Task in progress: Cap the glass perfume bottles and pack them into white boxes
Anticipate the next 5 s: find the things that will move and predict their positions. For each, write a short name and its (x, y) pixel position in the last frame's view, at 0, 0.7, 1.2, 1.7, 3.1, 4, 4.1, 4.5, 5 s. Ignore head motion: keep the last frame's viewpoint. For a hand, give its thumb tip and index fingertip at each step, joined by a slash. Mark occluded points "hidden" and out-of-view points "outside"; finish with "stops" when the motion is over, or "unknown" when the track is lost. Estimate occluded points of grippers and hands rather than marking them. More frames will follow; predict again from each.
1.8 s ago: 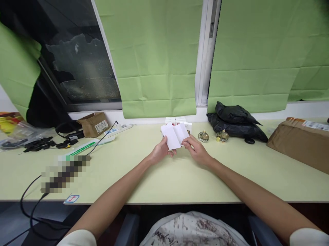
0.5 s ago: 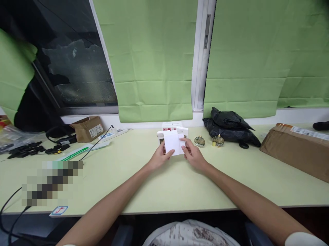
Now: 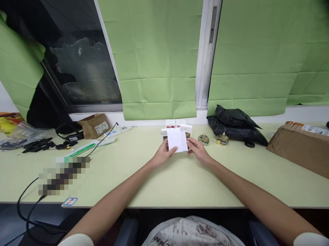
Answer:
white folded cardboard insert: (177, 140) (180, 147) (182, 145) (201, 129) (187, 139) (183, 144) (183, 144) (191, 134) (187, 137)
white perfume box with gold picture: (188, 131) (188, 131) (188, 131) (188, 131) hidden hidden hidden (178, 148) (185, 150)
left hand: (178, 147)/(174, 142) (182, 156)/(180, 144) (181, 154)/(180, 148) (165, 138)/(156, 133) (166, 139)/(160, 132) (171, 143)/(174, 141) (172, 144)/(175, 141) (176, 147)/(178, 141) (177, 152)/(183, 151)
right hand: (187, 142)/(183, 141) (183, 147)/(182, 148) (186, 144)/(185, 141) (205, 129)/(204, 128) (190, 138)/(190, 138) (189, 141)/(189, 141) (190, 140)/(190, 140) (196, 133)/(196, 132) (195, 136)/(196, 136)

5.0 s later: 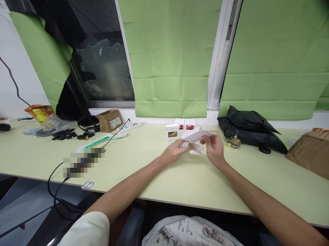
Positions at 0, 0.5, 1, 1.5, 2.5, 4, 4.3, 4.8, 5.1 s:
white folded cardboard insert: (196, 136) (195, 139) (193, 138) (195, 138) (195, 140) (189, 144) (189, 145) (189, 143) (188, 139)
white perfume box with gold picture: (195, 148) (190, 146) (189, 143) (189, 144) (191, 143) (190, 148) (189, 149) (190, 145) (190, 141)
left hand: (184, 151)/(191, 150) (181, 146)/(186, 147) (181, 146)/(184, 143) (182, 146)/(182, 141) (181, 147)/(185, 144) (181, 149)/(185, 147) (181, 148)/(184, 146) (180, 146)/(183, 142) (181, 146)/(182, 140)
right hand: (205, 136)/(205, 135) (202, 140)/(201, 138) (203, 139)/(200, 138) (203, 139)/(201, 137) (200, 142)/(197, 137) (195, 148)/(193, 149) (193, 151)/(192, 149) (194, 150)/(192, 143) (195, 147)/(193, 141)

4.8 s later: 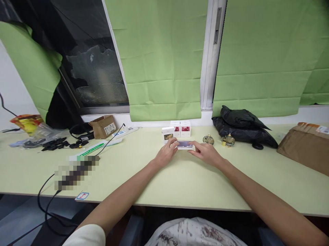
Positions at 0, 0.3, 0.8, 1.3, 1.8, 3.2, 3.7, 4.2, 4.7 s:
white folded cardboard insert: (185, 144) (184, 141) hidden hidden hidden (181, 155) hidden hidden hidden
white perfume box with gold picture: (185, 147) (184, 143) (184, 147) (185, 147) (192, 137) (180, 156) (199, 130) (201, 128) (188, 141)
left hand: (176, 148)/(179, 144) (177, 148)/(178, 142) (178, 148)/(177, 139) (181, 151)/(178, 141) (170, 141)/(169, 141) (167, 142)/(169, 142) (165, 141)/(167, 141) (168, 140)/(158, 131) (166, 141)/(164, 137)
right hand: (190, 151)/(188, 145) (191, 148)/(189, 142) (192, 147)/(190, 141) (189, 151)/(189, 146) (195, 142)/(196, 137) (191, 154)/(185, 150) (200, 137)/(201, 132) (203, 135)/(206, 130) (194, 146)/(193, 141)

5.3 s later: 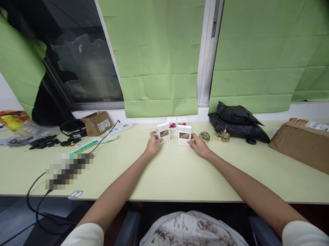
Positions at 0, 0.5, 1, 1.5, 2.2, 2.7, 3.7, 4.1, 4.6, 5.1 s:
round glass perfume bottle: (205, 136) (205, 136) (204, 137) (183, 148) (180, 146) (180, 147) (183, 148) stops
small gold spray nozzle: hidden hidden hidden hidden hidden (205, 138) (183, 141) stops
left hand: (162, 139)/(157, 133) (167, 140)/(153, 127) (165, 135)/(162, 135) (180, 156)/(178, 147) (178, 151)/(176, 147) (178, 152)/(176, 148) (181, 152)/(179, 150) stops
right hand: (189, 142)/(188, 136) (188, 141)/(189, 135) (204, 139)/(206, 137) (186, 151)/(184, 147) (210, 137)/(209, 135) (207, 140)/(204, 139) (187, 141)/(183, 140) (186, 143)/(182, 142) (186, 143)/(182, 143) (184, 146)/(183, 144)

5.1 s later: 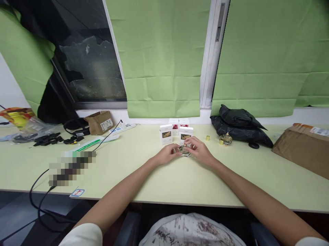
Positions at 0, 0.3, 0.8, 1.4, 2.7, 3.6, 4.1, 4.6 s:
gold bottle cap: (208, 138) (208, 138) (208, 138) (208, 138) (208, 138) (205, 139) (203, 135) (187, 139)
right hand: (186, 148)/(185, 145) (186, 148)/(185, 145) (187, 147)/(184, 146) (186, 146)/(185, 143) (186, 147)/(185, 144) (206, 141)/(204, 136) (205, 137)/(201, 135) (188, 142)/(186, 136)

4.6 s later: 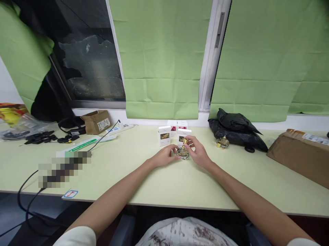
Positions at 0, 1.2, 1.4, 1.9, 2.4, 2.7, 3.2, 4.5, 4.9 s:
gold bottle cap: (185, 141) (182, 147) stops
left hand: (181, 157)/(179, 150) (180, 158)/(180, 152) (180, 158)/(179, 153) (180, 158)/(177, 154) (181, 158)/(179, 153) (181, 158)/(179, 154) (163, 137)/(152, 130) (162, 140)/(162, 134) (163, 139)/(161, 133)
right hand: (186, 145)/(184, 139) (183, 152)/(181, 146) (184, 152)/(180, 144) (184, 151)/(180, 145) (184, 151)/(180, 144) (184, 152)/(181, 142) (183, 156)/(182, 142) (184, 155)/(183, 149) (184, 155)/(183, 149)

